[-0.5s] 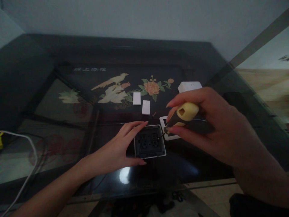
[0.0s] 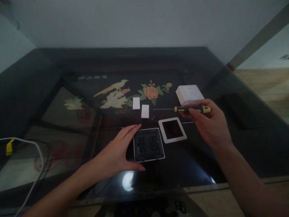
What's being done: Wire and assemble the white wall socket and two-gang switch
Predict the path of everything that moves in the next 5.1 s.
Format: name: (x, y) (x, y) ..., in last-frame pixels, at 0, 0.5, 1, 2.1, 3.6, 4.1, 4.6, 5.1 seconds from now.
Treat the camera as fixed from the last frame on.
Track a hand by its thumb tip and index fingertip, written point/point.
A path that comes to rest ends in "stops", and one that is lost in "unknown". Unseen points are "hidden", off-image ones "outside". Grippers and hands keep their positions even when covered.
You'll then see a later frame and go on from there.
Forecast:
yellow and black screwdriver: (187, 109) (179, 113) (177, 115) (179, 110) (159, 110) stops
small metal screw: (154, 118) (154, 118) (154, 118) (154, 118) (144, 126) (143, 138) (144, 144) (142, 145)
left hand: (143, 163)/(142, 126) (139, 165)/(139, 128) (139, 160)/(139, 130) (142, 166)/(143, 130) (139, 128)/(139, 129) (143, 141)/(142, 138) (141, 144)/(142, 144) (141, 143)/(141, 146)
right hand: (188, 109)/(193, 105) (179, 114)/(184, 110) (177, 115)/(181, 111) (179, 113)/(179, 110) (156, 121)/(151, 116) (146, 139)/(145, 140) (156, 160)/(151, 136) (154, 169)/(147, 136)

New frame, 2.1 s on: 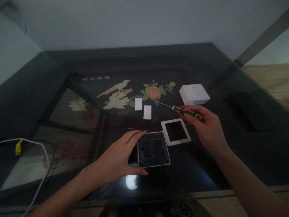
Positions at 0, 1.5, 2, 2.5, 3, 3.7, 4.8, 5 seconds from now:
yellow and black screwdriver: (182, 112) (161, 111) stops
small metal screw: (156, 119) (147, 129) (145, 142) (146, 148) (144, 149) hidden (144, 153) (145, 153)
left hand: (144, 169)/(145, 132) (141, 130)/(142, 132) (145, 145)/(144, 142) (143, 147)/(144, 147) (143, 147)/(143, 149) (142, 150)/(144, 152) (144, 149)/(142, 152) (144, 148)/(141, 151)
right hand: (183, 114)/(183, 111) (159, 123)/(153, 118) (148, 143)/(147, 143) (158, 164)/(153, 139) (156, 173)/(149, 138) (156, 170)/(149, 139) stops

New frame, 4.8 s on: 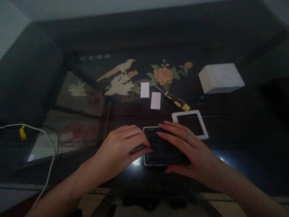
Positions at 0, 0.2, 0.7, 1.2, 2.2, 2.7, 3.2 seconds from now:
yellow and black screwdriver: (174, 100) (174, 100) (174, 100) (174, 100) (188, 98) (159, 111) (86, 143)
small metal screw: (151, 149) (152, 149) (151, 148) (151, 145) (148, 144) stops
left hand: (151, 147)/(148, 148) (152, 145)/(148, 147) (150, 144)/(148, 145) (149, 142)/(148, 145) (183, 98)/(194, 96) unknown
right hand: (164, 168)/(157, 135) (164, 166)/(156, 135) (163, 166)/(156, 135) (164, 168)/(157, 136) (164, 167)/(154, 135) (163, 163)/(156, 134) (160, 163)/(155, 133)

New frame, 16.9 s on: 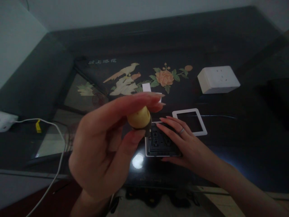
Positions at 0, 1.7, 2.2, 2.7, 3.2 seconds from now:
yellow and black screwdriver: hidden hidden hidden (120, 91) (128, 98)
right hand: (162, 154)/(156, 126) (163, 155)/(156, 126) (159, 166)/(156, 123) (169, 137)/(163, 121) (162, 108)/(157, 94)

